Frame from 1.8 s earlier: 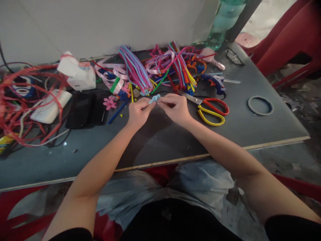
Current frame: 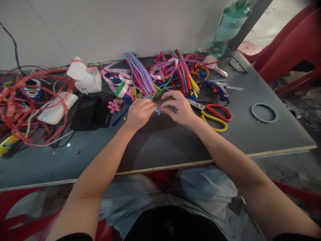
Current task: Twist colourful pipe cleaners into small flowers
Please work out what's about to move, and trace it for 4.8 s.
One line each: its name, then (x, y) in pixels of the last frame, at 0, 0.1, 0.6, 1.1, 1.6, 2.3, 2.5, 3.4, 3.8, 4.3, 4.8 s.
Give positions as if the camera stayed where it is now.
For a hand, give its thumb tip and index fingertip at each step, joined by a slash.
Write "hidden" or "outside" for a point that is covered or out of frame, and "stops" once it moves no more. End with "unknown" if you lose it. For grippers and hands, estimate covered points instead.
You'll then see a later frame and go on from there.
light blue pipe cleaner flower: (158, 111) (158, 112) (158, 109) (159, 103) (159, 105) (159, 105) (159, 105) (160, 111) (162, 103) (159, 103) (158, 107)
left hand: (156, 108)/(159, 108) (155, 108)/(159, 108) (156, 109)/(158, 106) (153, 111)/(158, 103) (152, 111)/(157, 104) (152, 109)/(157, 104) (153, 110)/(157, 103) (156, 113)/(162, 109) (160, 105)/(161, 108) (160, 105)/(157, 98) (160, 108)/(160, 103)
right hand: (161, 109)/(159, 110) (161, 108)/(159, 110) (161, 108)/(159, 107) (159, 107)/(157, 107) (160, 106)/(157, 108) (160, 106)/(158, 108) (160, 106)/(158, 109) (158, 106)/(158, 107) (164, 100)/(162, 100) (160, 106)/(160, 107) (162, 106)/(158, 107)

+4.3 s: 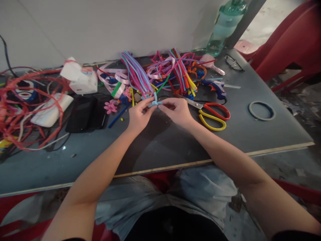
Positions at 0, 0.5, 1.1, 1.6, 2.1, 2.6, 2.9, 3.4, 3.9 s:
light blue pipe cleaner flower: (156, 102) (156, 106) (155, 106) (158, 111) (157, 112) (157, 106) (157, 103) (160, 103) (162, 106)
left hand: (157, 105)/(154, 97) (158, 107)/(157, 103) (159, 107)/(156, 115) (161, 110)/(161, 114) (163, 109)/(161, 114) (161, 104)/(160, 111) (161, 104)/(160, 105) stops
right hand: (157, 105)/(157, 107) (159, 105)/(155, 107) (160, 107)/(155, 105) (158, 110)/(154, 108) (157, 110)/(156, 110) (158, 104)/(154, 100) (158, 108)/(154, 103) (154, 104)/(161, 108) (154, 103)/(162, 109)

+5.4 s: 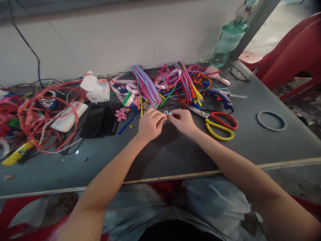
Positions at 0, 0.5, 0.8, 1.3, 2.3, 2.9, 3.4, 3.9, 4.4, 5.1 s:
left hand: (167, 117)/(165, 119) (166, 118)/(167, 118) (166, 117)/(166, 113) (166, 117)/(165, 115) stops

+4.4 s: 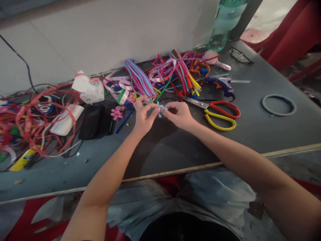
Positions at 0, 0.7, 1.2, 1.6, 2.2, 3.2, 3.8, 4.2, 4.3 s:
right hand: (157, 110)/(163, 116) (157, 110)/(162, 115) (159, 104)/(167, 113) (158, 108)/(164, 115) (157, 110)/(166, 118) (153, 110)/(163, 118) (158, 108)/(163, 115) (154, 109)/(163, 117) (153, 109)/(163, 117)

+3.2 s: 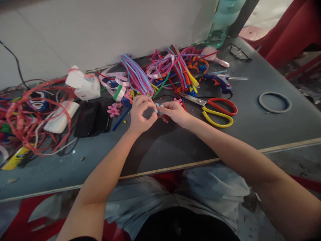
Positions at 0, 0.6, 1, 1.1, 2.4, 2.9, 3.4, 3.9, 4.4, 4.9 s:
light blue pipe cleaner flower: (159, 109) (159, 106) (159, 108) (158, 107) (156, 104) (154, 102) (156, 105) (156, 105) (156, 107) (156, 104)
left hand: (154, 111)/(155, 110) (154, 107)/(156, 108) (153, 109)/(155, 110) (154, 110)/(156, 108) (157, 106)/(156, 113) (150, 104)/(154, 107) (153, 107)/(156, 107) (156, 107)/(157, 112) stops
right hand: (150, 107)/(160, 115) (155, 105)/(161, 112) (151, 106)/(161, 114) (151, 106)/(161, 114) (160, 102)/(158, 105) (157, 104)/(157, 103) (158, 104)/(158, 106) (158, 103)/(157, 104) (160, 104)/(158, 106) (157, 103)/(156, 103)

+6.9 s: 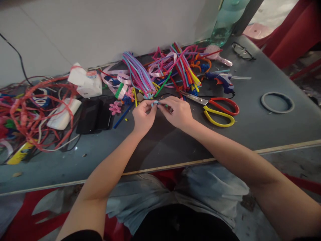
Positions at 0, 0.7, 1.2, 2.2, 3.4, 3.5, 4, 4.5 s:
light blue pipe cleaner flower: (154, 103) (156, 104) (156, 105) (161, 100) (159, 101) (159, 101) (159, 105) (160, 104)
left hand: (159, 101)/(156, 103) (162, 101)/(158, 105) (163, 101)/(158, 105) (157, 106)/(157, 99) (160, 106)/(158, 100) (159, 106)/(156, 100) (161, 109)/(157, 102) (162, 109)/(158, 106)
right hand: (159, 104)/(157, 103) (159, 104)/(158, 106) (159, 101)/(159, 101) (154, 105)/(159, 112) (159, 99)/(159, 107) stops

